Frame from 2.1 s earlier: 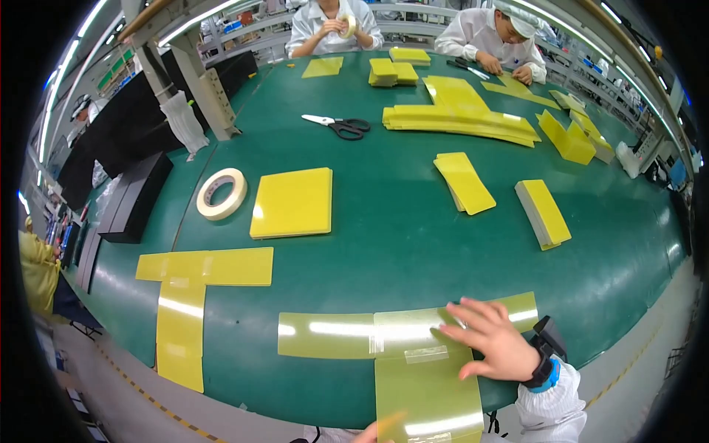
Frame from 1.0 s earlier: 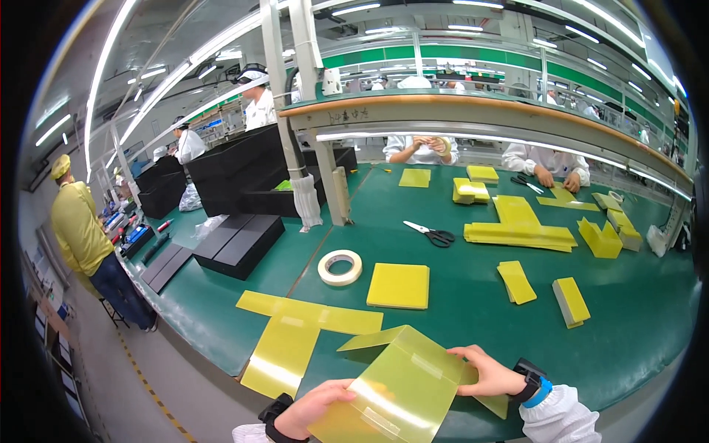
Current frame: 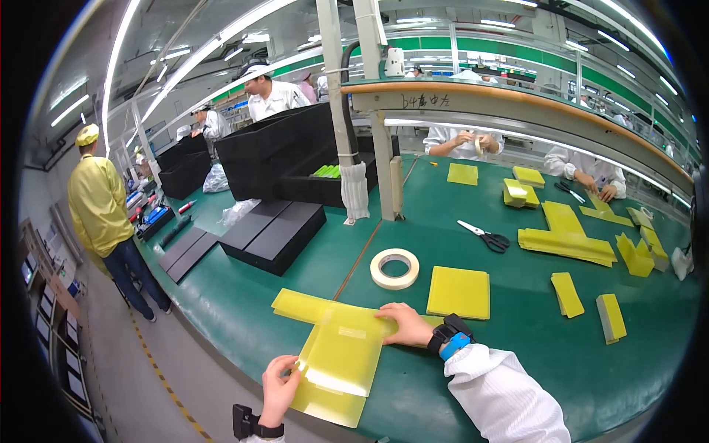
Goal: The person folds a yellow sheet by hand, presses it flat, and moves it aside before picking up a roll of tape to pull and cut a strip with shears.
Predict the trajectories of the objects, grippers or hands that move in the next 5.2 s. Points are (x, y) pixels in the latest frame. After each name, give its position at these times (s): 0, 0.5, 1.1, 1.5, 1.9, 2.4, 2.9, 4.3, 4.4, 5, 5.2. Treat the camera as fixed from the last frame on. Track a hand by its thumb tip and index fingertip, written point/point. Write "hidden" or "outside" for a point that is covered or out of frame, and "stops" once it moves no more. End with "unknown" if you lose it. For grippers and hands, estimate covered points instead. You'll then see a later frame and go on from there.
T-shaped taped yellow sheet: (343, 349) (342, 347) (336, 349) (338, 348) (338, 348) (335, 342) (333, 344) (352, 327) stops
square translucent yellow sheet: (460, 291) (460, 291) (460, 291) (460, 291) (460, 291) (460, 291) (460, 291) (460, 291) (460, 291) (460, 306) (497, 323)
left hand: (300, 373)/(297, 357) (358, 433)/(315, 394) (344, 426)/(301, 385) (346, 430)/(304, 389) (336, 426)/(295, 382) (339, 425)/(298, 383) (333, 422)/(298, 383) (379, 332)/(338, 306) (403, 323)/(372, 296) (448, 335)/(455, 317) (483, 350)/(494, 332)
right hand: (383, 341)/(376, 315) (387, 346)/(384, 320) (384, 344)/(380, 323) (384, 344)/(379, 322) (383, 347)/(379, 326) (381, 345)/(380, 321) (387, 345)/(385, 320) (397, 321)/(399, 283) (411, 319)/(411, 281) (549, 341)/(551, 330) (550, 339)/(551, 328)

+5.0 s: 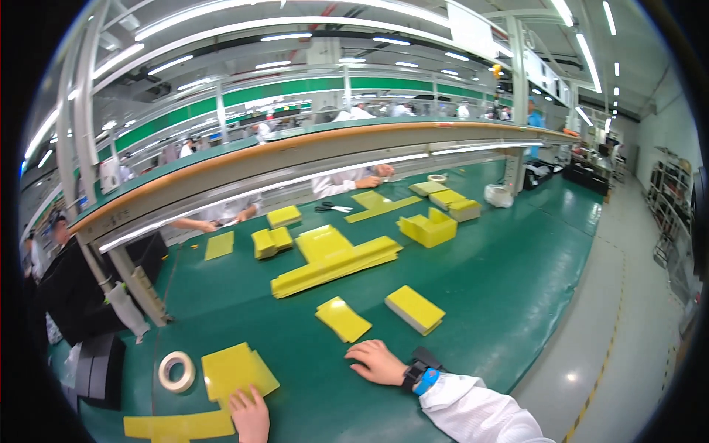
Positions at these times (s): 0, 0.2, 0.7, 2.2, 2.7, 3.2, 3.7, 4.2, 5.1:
square translucent yellow sheet: (246, 379) (277, 384) (332, 385) (332, 395) (332, 396) (335, 395) (329, 397) (335, 398) (336, 406)
small rectangular yellow sheet: (343, 319) (343, 319) (343, 319) (343, 319) (341, 318) (347, 317) outside outside outside
left hand: (255, 406)/(249, 389) (283, 411)/(280, 391) (342, 412)/(339, 394) (323, 430)/(325, 420) (323, 428)/(326, 417) (330, 425)/(331, 412) (300, 413)/(307, 405) (328, 424)/(333, 408) (329, 429)/(335, 418)
right hand: (354, 367)/(348, 357) (354, 365)/(348, 355) (351, 366)/(347, 357) (389, 340)/(384, 325) (359, 346)/(350, 330) (377, 329)/(370, 324) (416, 434)/(406, 433) outside outside

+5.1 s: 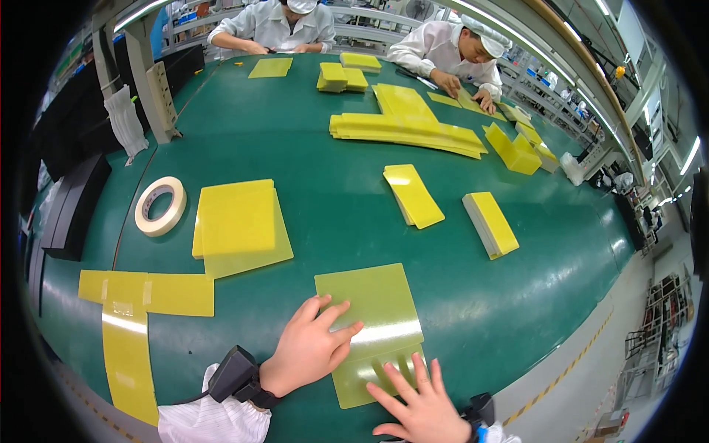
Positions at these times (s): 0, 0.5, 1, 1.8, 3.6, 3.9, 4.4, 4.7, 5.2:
small rectangular yellow sheet: (414, 196) (408, 191) (413, 198) (354, 249) (356, 261) stops
small rectangular yellow sheet: hidden hidden hidden (394, 212) (386, 185) stops
right hand: (383, 421)/(378, 382) (409, 225)/(418, 203) (414, 229)/(418, 217) (411, 246)/(401, 219) (377, 291)/(364, 270) (382, 292)/(371, 267) (391, 410)/(371, 396) (391, 409)/(373, 395) (407, 378)/(387, 364)

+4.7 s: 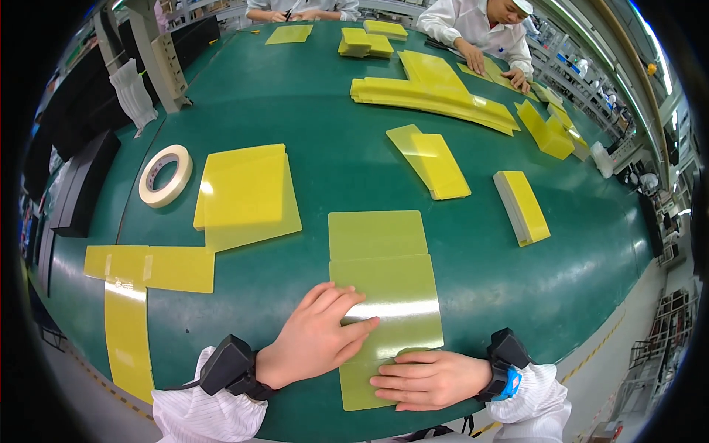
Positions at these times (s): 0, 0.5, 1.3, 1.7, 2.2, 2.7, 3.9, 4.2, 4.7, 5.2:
right hand: (398, 404)/(380, 388) (419, 373)/(400, 357) (424, 352)/(408, 336) (408, 405)/(386, 385) (406, 403)/(385, 384) (404, 403)/(386, 385) (416, 277)/(397, 259) unknown

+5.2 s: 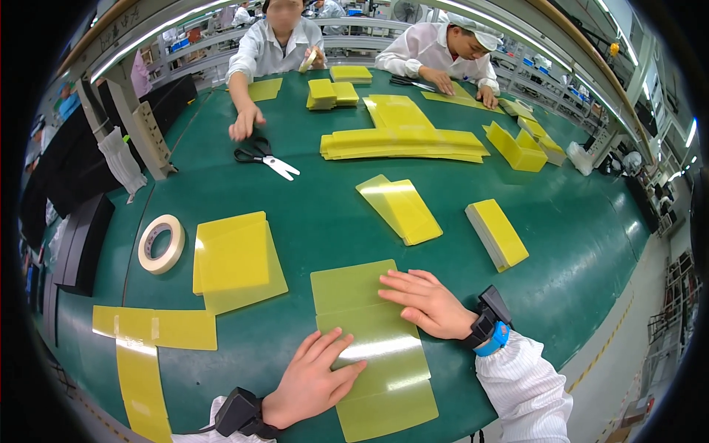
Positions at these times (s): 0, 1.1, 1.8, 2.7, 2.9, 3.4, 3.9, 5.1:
left hand: (352, 377)/(363, 364) (349, 377)/(360, 365) (272, 313)/(280, 313) unknown
right hand: (399, 315)/(381, 296) (398, 316)/(380, 300) (414, 272)/(407, 255) (432, 253)/(424, 248) (433, 251)/(425, 247) (434, 251)/(425, 246) (430, 252)/(422, 246) (420, 270)/(416, 263)

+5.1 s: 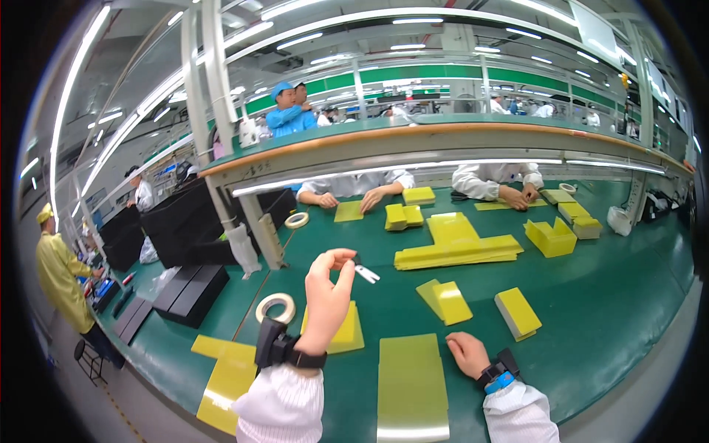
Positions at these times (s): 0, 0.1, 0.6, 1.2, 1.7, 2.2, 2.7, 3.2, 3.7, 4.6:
black-handled shears: (360, 268) (360, 268) (360, 268) (361, 278) (375, 284) (447, 326) (492, 381) (503, 398) stops
roll of cream tape: (275, 309) (275, 309) (275, 309) (275, 309) (275, 309) (275, 309) (275, 309) (276, 313) (281, 412) outside
left hand: (350, 276)/(350, 265) (320, 281)/(317, 275) (333, 285)/(332, 269) (360, 284)/(362, 278) (373, 288)/(374, 285) (437, 340)/(445, 322) (327, 318)/(326, 304) (284, 328)/(279, 323) outside/(270, 427) outside
right hand: (454, 342)/(452, 338) (445, 349)/(444, 344) (445, 353)/(444, 349) (447, 353)/(445, 348) (442, 356)/(441, 349) (436, 372)/(459, 329) (504, 399)/(504, 373) (510, 412)/(520, 392) outside/(417, 442) outside

